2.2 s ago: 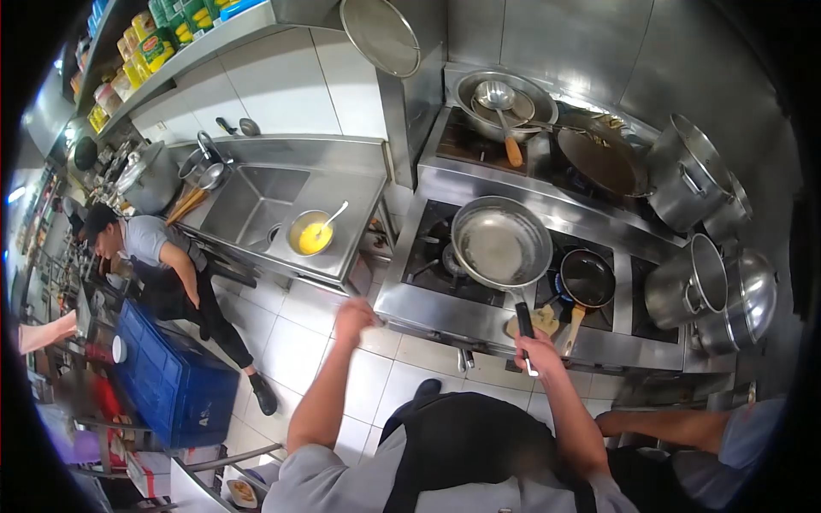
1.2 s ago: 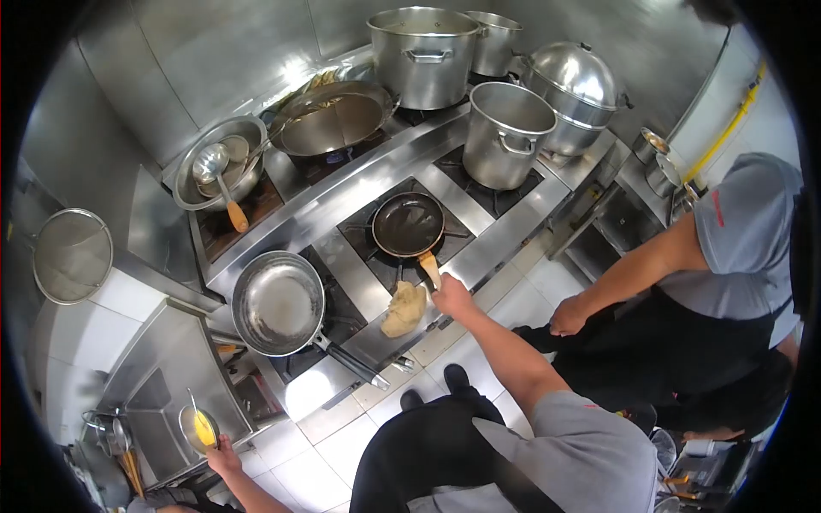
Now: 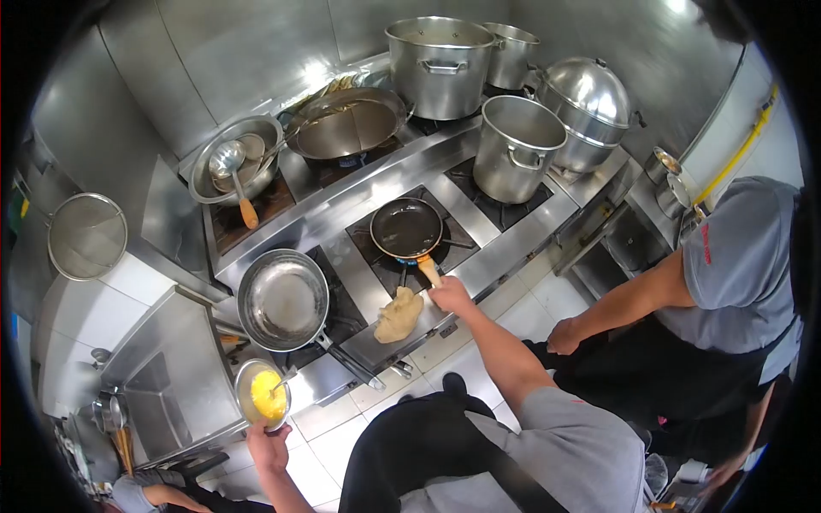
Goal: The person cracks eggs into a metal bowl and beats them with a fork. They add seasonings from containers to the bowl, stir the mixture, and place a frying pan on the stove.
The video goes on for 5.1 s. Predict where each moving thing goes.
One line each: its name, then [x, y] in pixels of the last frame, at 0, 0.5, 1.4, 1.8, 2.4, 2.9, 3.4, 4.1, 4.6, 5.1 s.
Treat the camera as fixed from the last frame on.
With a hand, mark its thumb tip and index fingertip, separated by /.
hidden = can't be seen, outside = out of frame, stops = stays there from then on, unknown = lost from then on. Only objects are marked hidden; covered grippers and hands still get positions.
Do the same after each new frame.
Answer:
small metal bowl of eggs: [262, 394] [302, 362] [339, 356] [321, 365] [306, 385] [310, 383] [327, 356] [377, 287] [361, 273] [365, 262]
metal fork: [282, 381] [330, 351] [370, 337] [349, 344] [330, 361] [333, 360] [355, 334] [403, 281] [393, 268] [396, 253]
left hand: [263, 418]/[267, 412] [295, 390]/[295, 382] [339, 384]/[333, 372] [322, 395]/[317, 382] [311, 414]/[306, 403] [314, 414]/[309, 403] [323, 383]/[317, 371] [376, 315]/[362, 310] [363, 297]/[349, 291] [360, 283]/[351, 279]
right hand: [431, 291]/[438, 290] [446, 293]/[451, 293] [446, 265]/[452, 262] [437, 340]/[448, 338] [419, 336]/[420, 322] [421, 335]/[422, 326] [447, 292]/[456, 293] [418, 275]/[430, 276] [411, 264]/[432, 265] [409, 253]/[429, 255]

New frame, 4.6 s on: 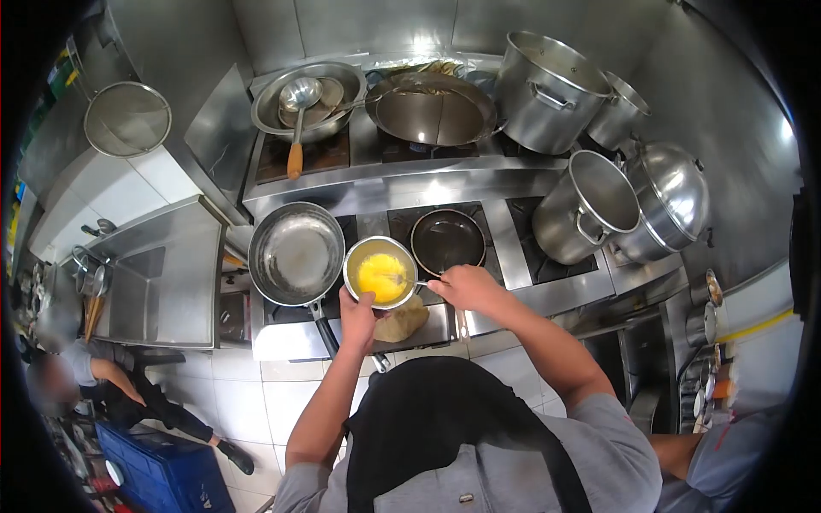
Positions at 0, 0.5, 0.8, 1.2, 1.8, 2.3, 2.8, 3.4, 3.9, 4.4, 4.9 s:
small metal bowl of eggs: [380, 272] [388, 262] [394, 264] [402, 265] [413, 252] [420, 246] [420, 249] [425, 256] [423, 262] [423, 257] [426, 248]
metal fork: [413, 282] [423, 268] [425, 282] [436, 270] [453, 255] [451, 257] [456, 265] [459, 267] [460, 268] [457, 274] [459, 257]
left hand: [372, 293]/[361, 280] [375, 279]/[369, 270] [381, 279]/[375, 270] [387, 279]/[384, 271] [398, 264]/[396, 260] [404, 258]/[402, 253] [404, 262]/[402, 258] [410, 268]/[407, 258] [407, 276]/[407, 266] [407, 272]/[404, 262] [411, 258]/[408, 254]
right hand: [432, 286]/[452, 295] [436, 273]/[454, 283] [438, 273]/[455, 282] [448, 277]/[465, 288] [467, 254]/[481, 264] [469, 261]/[479, 267] [470, 270]/[476, 277] [470, 275]/[478, 282] [470, 277]/[482, 283] [472, 279]/[485, 284] [470, 265]/[486, 271]

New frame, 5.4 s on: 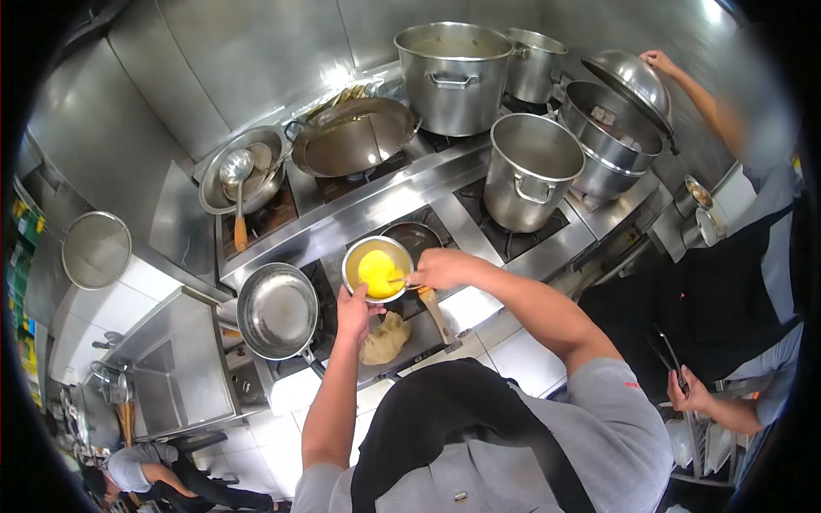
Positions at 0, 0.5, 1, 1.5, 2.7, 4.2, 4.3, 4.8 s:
small metal bowl of eggs: [377, 269] [377, 267] [377, 265] [382, 267] [369, 251] [331, 288] [321, 300] [305, 339]
metal fork: [399, 278] [410, 265] [407, 271] [408, 265] [405, 240] [364, 289] [355, 301] [338, 346]
left hand: [364, 283]/[364, 280] [365, 282]/[364, 277] [364, 281]/[363, 276] [369, 281]/[368, 276] [357, 266]/[356, 259] [320, 307]/[320, 301] [311, 321]/[311, 313] [296, 356]/[297, 347]
right hand: [414, 282]/[432, 282] [418, 268]/[439, 268] [415, 277]/[435, 273] [420, 272]/[436, 268] [428, 244]/[434, 243] [477, 344]/[482, 354] [460, 368]/[469, 372] [410, 359]/[415, 350]

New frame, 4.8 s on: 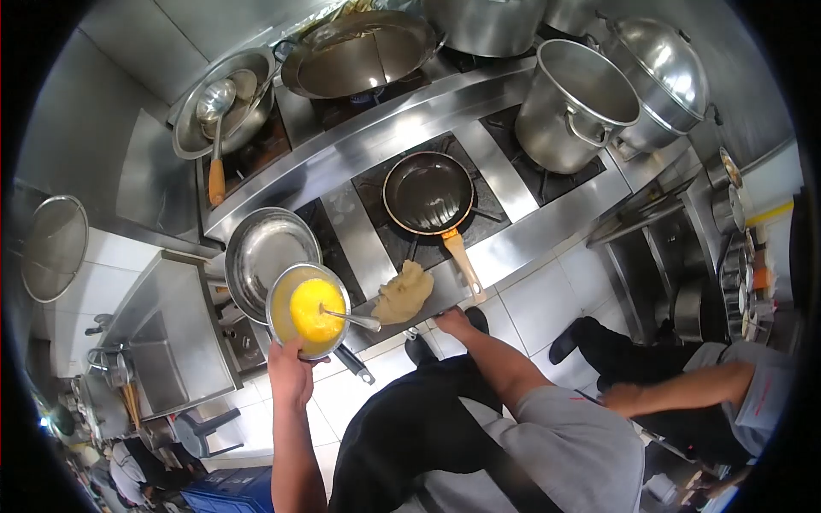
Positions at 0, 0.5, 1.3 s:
small metal bowl of eggs: [308, 310] [307, 319] [306, 352]
metal fork: [350, 317] [348, 326] [351, 355]
beige cloth: [403, 294] [403, 294] [334, 183]
left hand: [298, 336]/[298, 322] [295, 344]/[296, 330] [297, 384]/[292, 368]
right hand: [428, 313]/[432, 301] [428, 322]/[437, 318] [323, 193]/[325, 192]

